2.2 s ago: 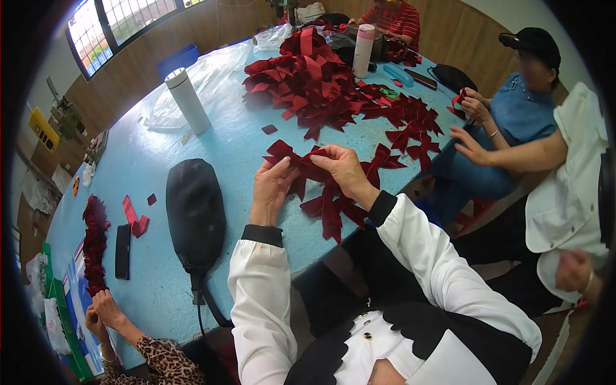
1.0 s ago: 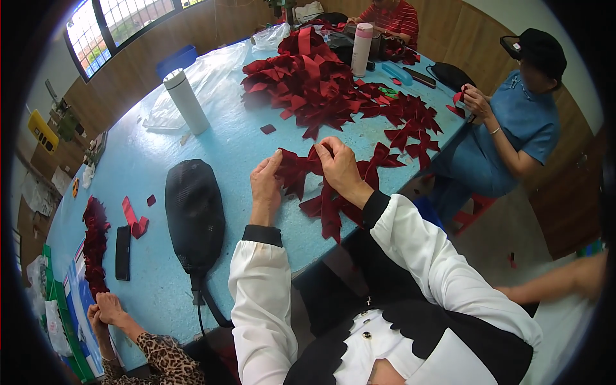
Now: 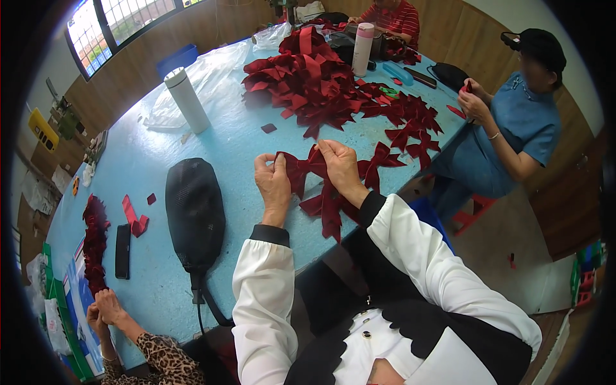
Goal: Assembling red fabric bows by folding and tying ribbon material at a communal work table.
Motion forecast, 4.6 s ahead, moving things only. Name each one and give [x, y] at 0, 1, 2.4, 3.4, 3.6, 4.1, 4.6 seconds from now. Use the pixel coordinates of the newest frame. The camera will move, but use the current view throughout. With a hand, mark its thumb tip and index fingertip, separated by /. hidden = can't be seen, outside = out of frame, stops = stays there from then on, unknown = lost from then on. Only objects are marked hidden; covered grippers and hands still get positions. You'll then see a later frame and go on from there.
dark red velvet bow: [302, 167] [304, 162] [298, 163] [265, 147] [264, 149] [255, 137] [255, 137]
left hand: [281, 154]/[276, 155] [286, 156]/[281, 150] [268, 154]/[269, 150] [255, 149]/[243, 137] [267, 154]/[258, 145] [265, 155]/[254, 149] [266, 155]/[251, 145]
right hand: [321, 141]/[318, 147] [316, 154]/[316, 156] [320, 136]/[316, 151] [397, 167]/[391, 172] [389, 190]/[384, 193] [397, 206]/[394, 210] [397, 221]/[395, 225]

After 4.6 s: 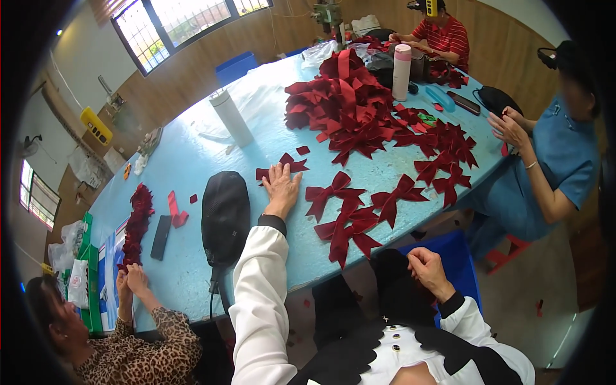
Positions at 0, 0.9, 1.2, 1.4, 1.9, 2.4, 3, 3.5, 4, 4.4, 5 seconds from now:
long red ribbon strip: hidden hidden hidden hidden hidden [354, 115] [347, 86] [460, 175] [462, 228] [451, 218] [445, 222]
left hand: [299, 175]/[287, 164] [275, 170]/[269, 158] [292, 166]/[282, 158] [290, 165]/[280, 158] [356, 112]/[353, 97] [356, 106]/[353, 99] [319, 58]/[321, 52] [443, 176]/[455, 156] [427, 209]/[438, 199] [402, 164]/[418, 168] [362, 134]/[386, 136]
right hand: [410, 255]/[408, 259] [408, 262]/[406, 264] [396, 289]/[395, 289] [392, 291]/[392, 290] [393, 287]/[392, 286] [392, 286]/[391, 285] [391, 286]/[390, 287] [451, 214]/[478, 178] [493, 242]/[489, 231] [490, 258]/[492, 246] [478, 273]/[476, 275]

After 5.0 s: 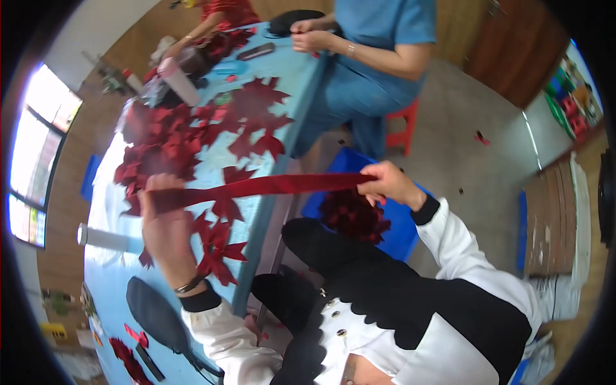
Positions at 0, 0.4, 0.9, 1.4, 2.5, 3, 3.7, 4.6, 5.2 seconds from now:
long red ribbon strip: [265, 186] [262, 196] [262, 186] [274, 175] [306, 230] [332, 181] [312, 228] [322, 237] [319, 195]
left hand: [140, 194]/[154, 178] [126, 205]/[133, 186] [127, 224]/[137, 208] [173, 200]/[182, 200] [293, 220]/[298, 225] [201, 216]/[214, 225] [308, 222]/[326, 226] [296, 229]/[305, 236] [290, 233]/[291, 231]
right hand: [360, 186]/[362, 189] [364, 176]/[363, 182] [373, 138]/[370, 140] [412, 116]/[406, 120] [309, 241]/[309, 244] [334, 177]/[339, 191] [319, 234]/[322, 245] [333, 241]/[335, 251] [327, 204]/[325, 215]

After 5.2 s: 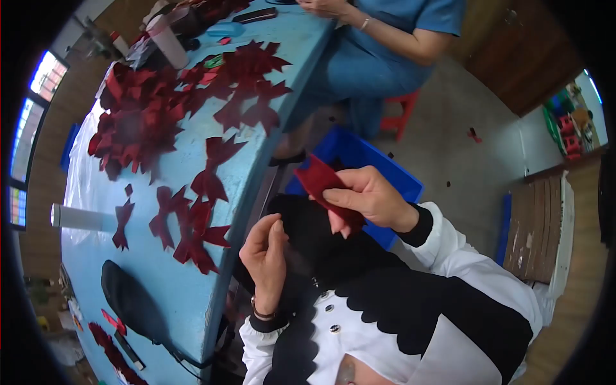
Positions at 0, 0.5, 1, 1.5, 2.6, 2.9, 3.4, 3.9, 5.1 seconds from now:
long red ribbon strip: [327, 191] [331, 242] [329, 223] [319, 254] [304, 226] [305, 234] [297, 231] [290, 220] [284, 202]
left hand: [288, 228]/[289, 225] [317, 241]/[317, 219] [299, 255]/[289, 218] [315, 263]/[316, 264] [299, 224]/[317, 215] [305, 234]/[317, 219] [295, 233]/[307, 218] [274, 220]/[286, 199] [276, 205]/[278, 182]
right hand: [337, 202]/[332, 213] [328, 246]/[333, 257] [325, 221]/[326, 226] [317, 245]/[317, 242] [310, 212]/[297, 200] [308, 229]/[295, 220] [303, 226]/[294, 227] [297, 209]/[300, 219] [296, 197]/[281, 194]

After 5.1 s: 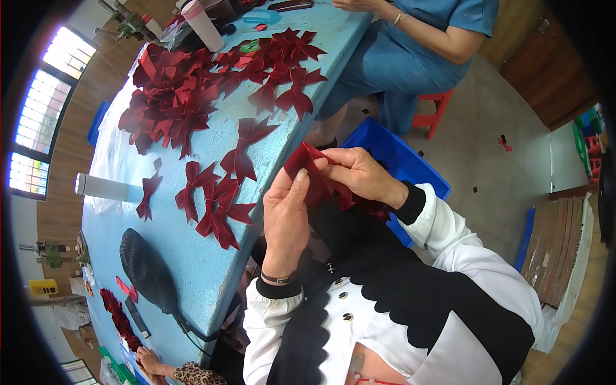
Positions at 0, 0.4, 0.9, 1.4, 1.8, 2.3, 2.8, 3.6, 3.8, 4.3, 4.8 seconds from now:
long red ribbon strip: [310, 170] [314, 179] [316, 179] [322, 172] [320, 182] [317, 190] [316, 191] [309, 190] [309, 190] [300, 197] [312, 194]
left hand: [302, 170]/[305, 150] [303, 176]/[299, 153] [306, 180]/[307, 162] [305, 181]/[314, 172] [289, 174]/[320, 169] [289, 175]/[302, 162] [290, 175]/[289, 156] [286, 172]/[303, 162] [289, 170]/[304, 162] [264, 166]/[280, 156] [290, 181]/[305, 165]
right hand: [322, 167]/[307, 163] [319, 171]/[307, 172] [325, 172]/[309, 176] [330, 173]/[322, 182] [330, 179]/[319, 186] [327, 183]/[317, 196] [330, 174]/[318, 178] [312, 197]/[309, 196] [312, 199]/[310, 200] [336, 229]/[323, 219] [306, 201]/[302, 203]

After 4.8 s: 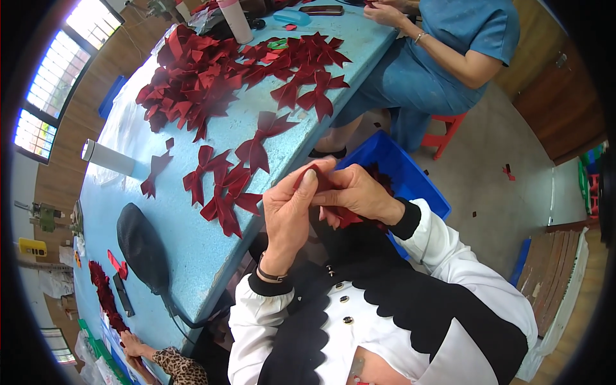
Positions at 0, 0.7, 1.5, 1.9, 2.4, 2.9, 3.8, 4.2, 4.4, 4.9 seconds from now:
long red ribbon strip: [325, 191] [327, 192] [331, 194] [327, 195] [320, 199] [319, 201] [318, 198] [315, 203] [313, 201] [315, 207]
left hand: [307, 174]/[322, 163] [305, 178]/[331, 189] [295, 193]/[289, 173] [308, 204]/[299, 181] [298, 197]/[322, 186] [299, 183]/[320, 179] [298, 185]/[317, 184] [303, 191]/[318, 190] [301, 189]/[314, 188] [305, 194]/[316, 191]
right hand: [318, 197]/[313, 199] [319, 200]/[319, 211] [327, 197]/[324, 207] [328, 205]/[325, 214] [326, 213]/[322, 221] [324, 214]/[320, 219] [328, 219]/[322, 220] [326, 219]/[313, 207] [323, 217]/[313, 211] [326, 220]/[319, 217]

